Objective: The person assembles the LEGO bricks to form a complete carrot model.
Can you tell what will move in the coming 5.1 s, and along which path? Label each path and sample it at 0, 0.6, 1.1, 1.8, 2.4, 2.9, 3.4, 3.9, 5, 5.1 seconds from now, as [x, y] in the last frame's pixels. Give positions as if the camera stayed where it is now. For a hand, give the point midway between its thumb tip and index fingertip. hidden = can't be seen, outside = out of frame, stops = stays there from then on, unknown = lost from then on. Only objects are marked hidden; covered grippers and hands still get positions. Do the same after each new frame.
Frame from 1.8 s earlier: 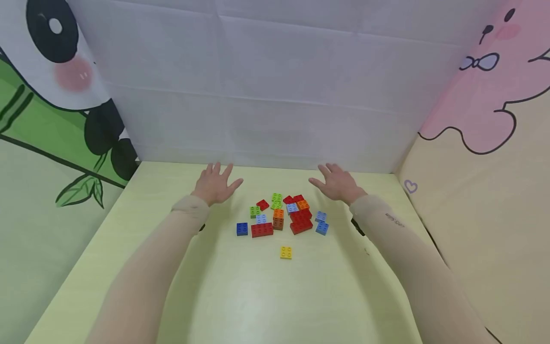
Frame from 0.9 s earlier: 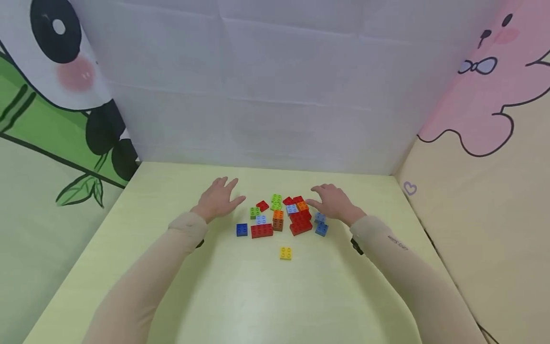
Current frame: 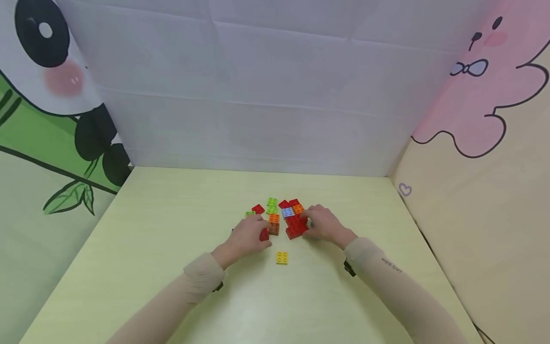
long red brick: [297, 231] [297, 231] [297, 231] [297, 232] [296, 234] [290, 244] [286, 246] stops
left hand: [264, 235] [274, 255] [274, 257] [274, 258] [272, 257] [271, 256] stops
right hand: [293, 227] [292, 230] [293, 233] [290, 234] [289, 235] [283, 245] [280, 248] [277, 250] stops

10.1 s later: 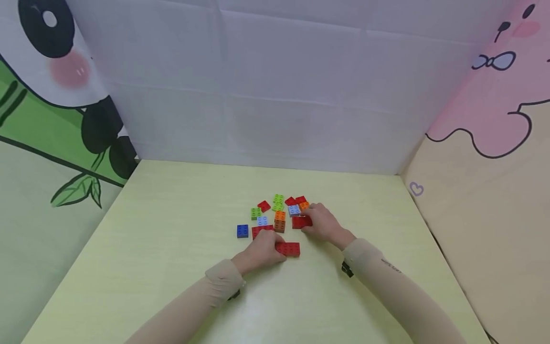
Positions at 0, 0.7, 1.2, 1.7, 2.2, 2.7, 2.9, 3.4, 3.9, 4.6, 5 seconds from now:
long red brick: [302, 222] [302, 224] [304, 225] [304, 235] [303, 241] [302, 243] stops
right hand: [293, 222] [292, 225] [294, 227] [294, 236] [291, 243] [290, 245] [290, 245] stops

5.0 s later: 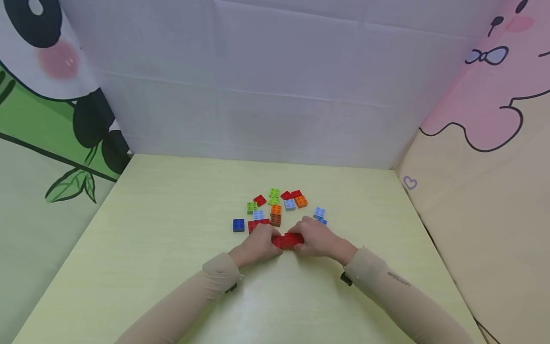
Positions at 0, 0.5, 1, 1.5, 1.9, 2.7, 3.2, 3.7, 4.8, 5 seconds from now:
long red brick: [258, 223] [258, 223] [258, 223] [258, 223] [258, 223] [258, 223] [264, 225] [265, 229] [271, 233] [272, 235]
left hand: [276, 247] [275, 247] [275, 247] [274, 246] [273, 247] [264, 231] [259, 227] [260, 229] [268, 233] [269, 236]

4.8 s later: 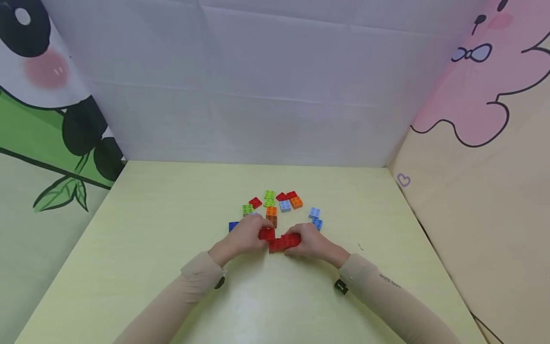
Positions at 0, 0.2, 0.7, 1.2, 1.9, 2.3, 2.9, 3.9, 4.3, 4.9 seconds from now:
left hand: [263, 235] [265, 238] [267, 241] [270, 242] [271, 241] [271, 242] [270, 244] [272, 243] stops
right hand: [276, 244] [276, 244] [276, 245] [276, 245] [276, 245] [276, 245] [276, 245] [275, 245] [275, 245] [284, 230]

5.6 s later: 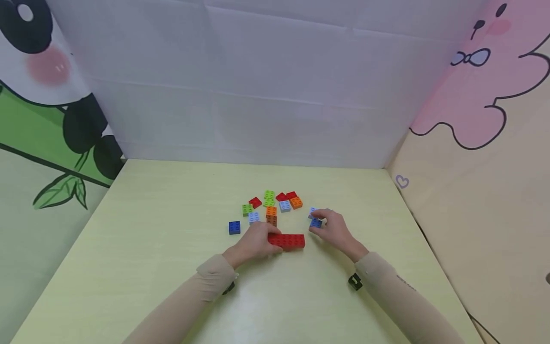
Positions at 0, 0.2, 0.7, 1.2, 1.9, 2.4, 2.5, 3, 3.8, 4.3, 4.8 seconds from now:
medium blue square brick: [315, 225] [316, 224] [315, 226] [311, 228] [308, 227] [304, 232] [304, 232] [302, 236] stops
right hand: [302, 221] [304, 222] [305, 226] [300, 228] [297, 227] [293, 232] [293, 232] [291, 236] stops

